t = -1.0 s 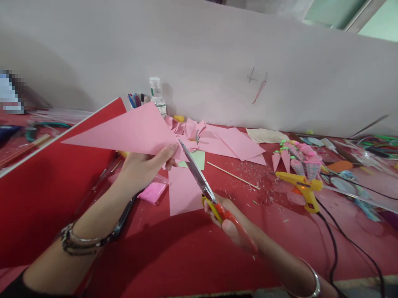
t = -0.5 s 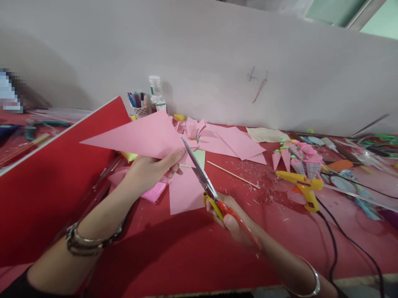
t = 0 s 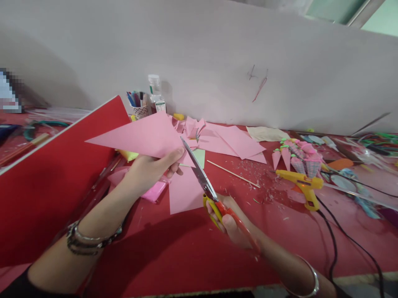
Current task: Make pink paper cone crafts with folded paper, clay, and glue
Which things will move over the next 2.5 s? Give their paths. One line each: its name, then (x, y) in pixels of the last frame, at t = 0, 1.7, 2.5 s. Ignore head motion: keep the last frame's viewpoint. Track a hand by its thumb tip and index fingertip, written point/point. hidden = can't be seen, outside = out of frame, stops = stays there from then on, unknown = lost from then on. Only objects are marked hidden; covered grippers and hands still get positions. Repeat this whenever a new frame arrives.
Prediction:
square pink paper sheet: (146, 137) (160, 144) (165, 150)
left hand: (180, 150)/(172, 166) (187, 151)/(184, 177) (188, 152)/(187, 182)
right hand: (225, 220)/(214, 220) (223, 222)/(209, 211) (224, 213)/(214, 218)

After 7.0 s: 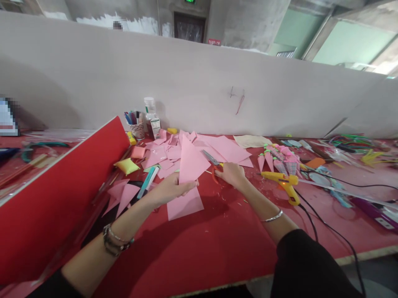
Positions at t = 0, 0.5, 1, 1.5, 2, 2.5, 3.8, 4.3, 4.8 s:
scissors with red and yellow handles: (218, 166) (226, 181) stops
square pink paper sheet: (192, 162) (200, 172) (200, 169) (198, 172) (202, 172) (220, 169) stops
rectangular pink paper sheet: (185, 203) (185, 203) (185, 203) (185, 203) (185, 203) (185, 203) (203, 212) (210, 206) (208, 222)
left hand: (197, 185)/(190, 190) (202, 198)/(199, 194) (204, 189)/(196, 196) (192, 169)/(181, 184) (196, 177)/(190, 194) (194, 236)/(196, 204) (196, 228)/(207, 221) (201, 237)/(214, 227) (197, 241)/(198, 205)
right hand: (215, 171)/(222, 172) (213, 172)/(205, 166) (208, 178)/(212, 182) (215, 179)/(219, 186) (223, 177)/(231, 186) (235, 169)/(233, 166) (217, 227)/(209, 219) (231, 221)/(222, 222) (224, 228)/(219, 237)

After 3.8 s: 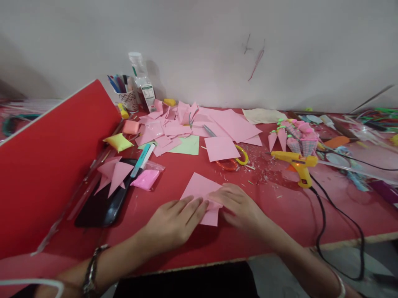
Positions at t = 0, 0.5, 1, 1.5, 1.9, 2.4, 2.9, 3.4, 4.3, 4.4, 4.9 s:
rectangular pink paper sheet: (202, 196) (210, 191) (207, 204) (197, 197) stops
left hand: (193, 213)/(206, 204) (198, 222)/(213, 212) (195, 220)/(197, 185) (197, 215)/(192, 177) (197, 214)/(192, 176) (196, 214)/(191, 176) (195, 219)/(188, 179) (193, 226)/(184, 182) (188, 227)/(191, 202) (188, 228)/(192, 204) (188, 228)/(200, 220)
right hand: (217, 211)/(208, 201) (234, 208)/(224, 208) (225, 210)/(219, 218) (193, 200)/(201, 196) (188, 192)/(196, 193) (187, 188)/(196, 190) (187, 186)/(194, 188) stops

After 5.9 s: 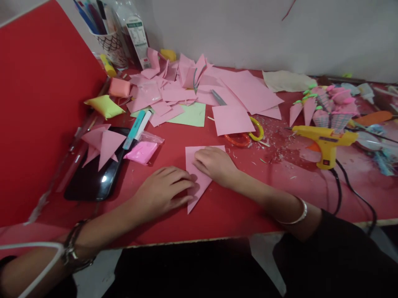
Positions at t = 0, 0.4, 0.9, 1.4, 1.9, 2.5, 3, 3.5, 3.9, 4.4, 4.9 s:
rectangular pink paper sheet: (199, 175) (199, 176) (200, 172) (202, 170) (205, 172) (209, 177) (213, 194) (202, 182) (200, 171) (201, 167) (202, 164)
left hand: (191, 196)/(194, 190) (191, 204)/(193, 174) (188, 206)/(192, 175) (187, 209)/(193, 175) (184, 215)/(195, 179) (188, 184)/(193, 178) (195, 171)/(210, 171) (183, 181)/(197, 180) (185, 183)/(188, 184) (187, 176)/(175, 180) (188, 184)/(203, 183)
right hand: (192, 160)/(198, 165) (193, 161)/(198, 166) (208, 204)/(197, 191) (224, 194)/(213, 180) (230, 170)/(225, 154) (212, 186)/(213, 182) (232, 183)/(220, 186) (221, 183)/(204, 183) (208, 181)/(208, 185) (205, 173)/(216, 181) (207, 169)/(213, 178)

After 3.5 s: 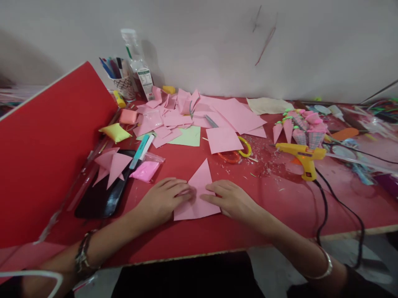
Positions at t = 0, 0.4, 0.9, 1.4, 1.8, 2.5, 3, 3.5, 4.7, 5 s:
rectangular pink paper sheet: (198, 196) (196, 186) (198, 182) (198, 179) (194, 183) (196, 183) (196, 182) (196, 180) (209, 184) (209, 185)
left hand: (182, 195)/(194, 194) (183, 198)/(186, 199) (185, 191)/(174, 196) (186, 199)/(199, 198) (168, 200)/(183, 196) (162, 201)/(177, 198) (160, 204)/(175, 201) (175, 191)/(187, 191) (202, 187)/(202, 170) (201, 186)/(203, 170)
right hand: (215, 196)/(201, 198) (204, 196)/(204, 199) (201, 188)/(211, 195) (203, 185)/(208, 192) (203, 185)/(208, 190) (220, 197)/(202, 193) (231, 199)/(213, 194) (208, 186)/(195, 184) (217, 171)/(213, 172) (220, 173)/(214, 175)

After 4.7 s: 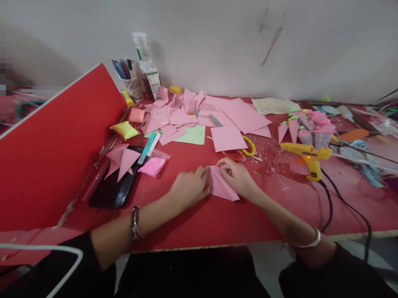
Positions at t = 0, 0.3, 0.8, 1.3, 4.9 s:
rectangular pink paper sheet: (213, 180) (213, 182) (204, 177) (205, 178) (217, 192)
left hand: (206, 184)/(207, 167) (205, 183)/(207, 167) (203, 184)/(211, 178) (208, 188)/(215, 183) (198, 186)/(206, 197)
right hand: (222, 169)/(217, 169) (224, 170)/(218, 173) (226, 178)/(222, 177) (232, 180)/(226, 182) (255, 177)/(237, 175)

